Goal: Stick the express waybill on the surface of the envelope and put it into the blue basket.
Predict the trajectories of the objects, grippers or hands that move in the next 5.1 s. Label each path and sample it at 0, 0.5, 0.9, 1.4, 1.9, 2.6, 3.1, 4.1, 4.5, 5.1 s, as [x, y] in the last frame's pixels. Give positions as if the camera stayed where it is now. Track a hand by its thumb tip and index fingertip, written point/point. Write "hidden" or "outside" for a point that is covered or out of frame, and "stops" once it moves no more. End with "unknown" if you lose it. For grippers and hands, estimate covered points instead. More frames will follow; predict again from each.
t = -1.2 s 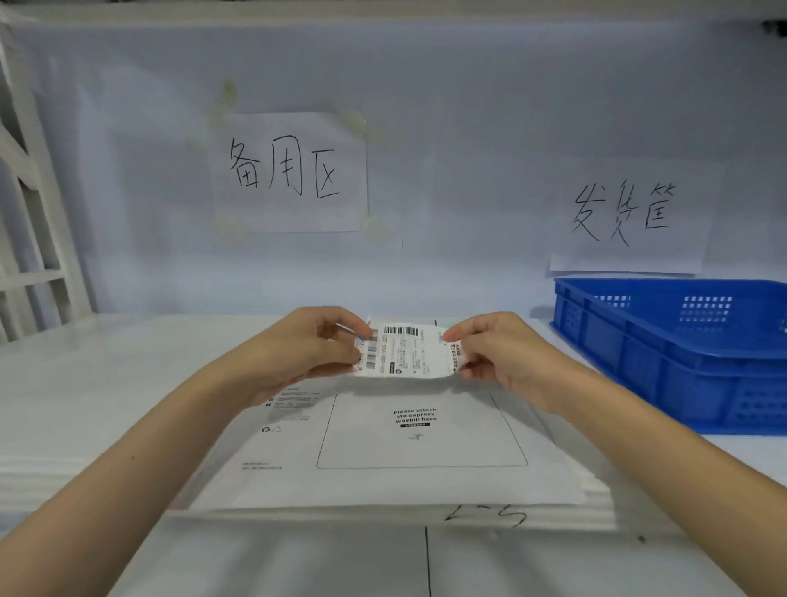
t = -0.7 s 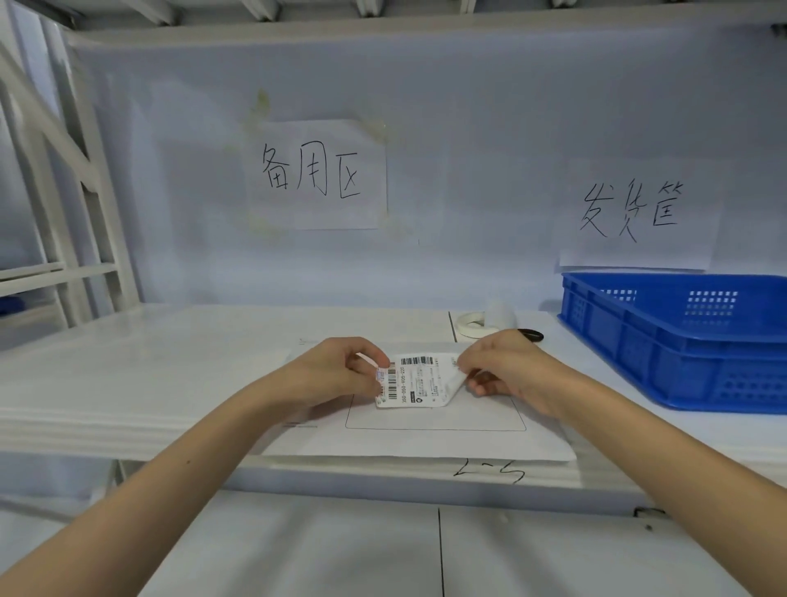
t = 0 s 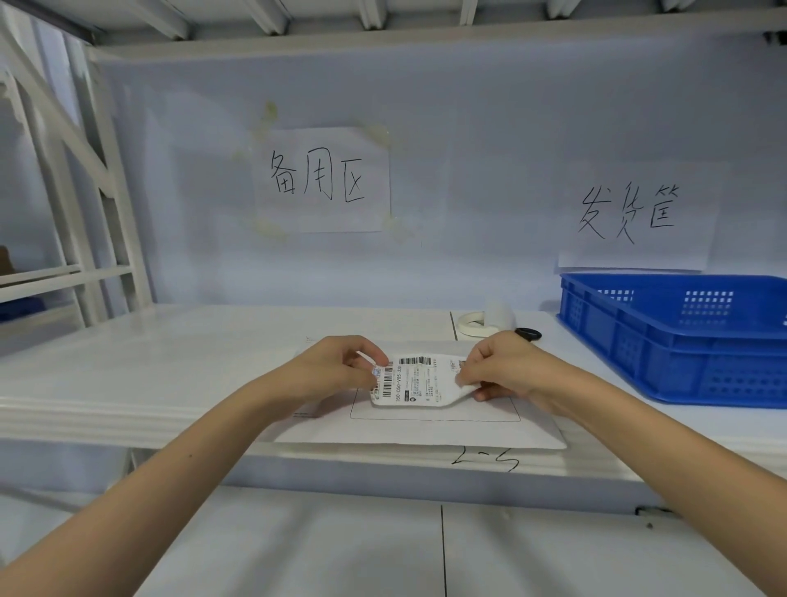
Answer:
white printed express waybill: [421, 379] [422, 385] [421, 388] [424, 390] [423, 388] [423, 391] stops
left hand: [376, 381]/[387, 369] [374, 393]/[384, 376] [373, 398]/[385, 379] [375, 395]/[389, 378] [372, 393]/[385, 380] [381, 385]/[390, 372] [376, 396]/[388, 375] [397, 400]/[408, 373] [391, 401]/[396, 369] [356, 401]/[379, 399]
right hand: [457, 383]/[467, 374] [462, 392]/[452, 380] [465, 393]/[454, 384] [468, 394]/[458, 388] [466, 393]/[454, 381] [470, 401]/[459, 385] [471, 409]/[460, 381] [469, 396]/[461, 368] [480, 393]/[463, 381] [476, 402]/[463, 378]

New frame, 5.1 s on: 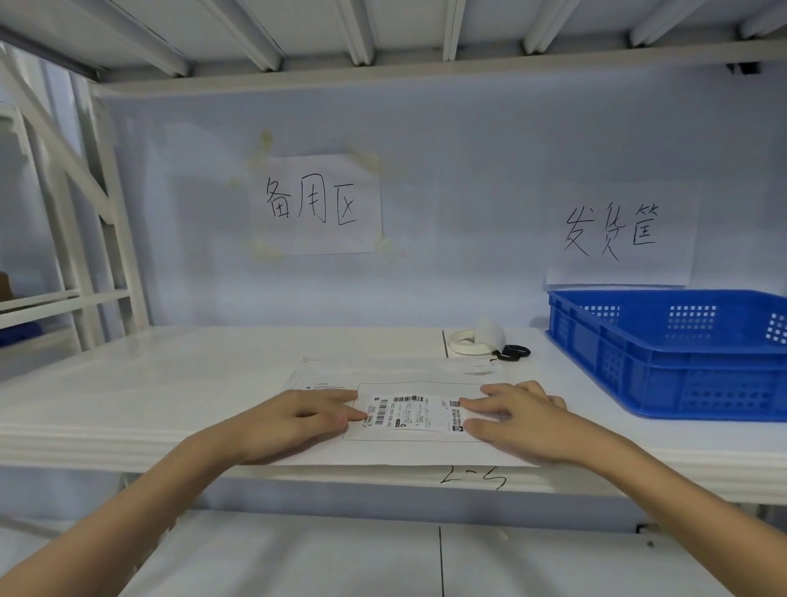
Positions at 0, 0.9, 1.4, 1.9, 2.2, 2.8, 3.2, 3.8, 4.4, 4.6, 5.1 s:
white printed express waybill: [413, 414] [421, 385] hidden hidden hidden hidden hidden hidden hidden hidden hidden
white and orange express envelope: [400, 411] [413, 389] [418, 305] [422, 298] [421, 279] [461, 307] [526, 406] [646, 306] [750, 296] [750, 303] [720, 317]
left hand: [346, 422]/[369, 418] [385, 415]/[400, 387] [347, 296]/[364, 293] [376, 370]/[378, 357] [376, 362]/[383, 350] [403, 397]/[409, 385] [385, 338]/[390, 344] [500, 324]/[511, 316] [615, 327]/[604, 319] [662, 321]/[635, 326] [653, 315]/[623, 327]
right hand: [463, 421]/[452, 396] [540, 357]/[529, 353] [501, 304]/[490, 306] [503, 325]/[508, 311] [512, 309]/[518, 296] [535, 305]/[533, 290] [577, 329]/[561, 317] outside/[761, 340] outside outside outside

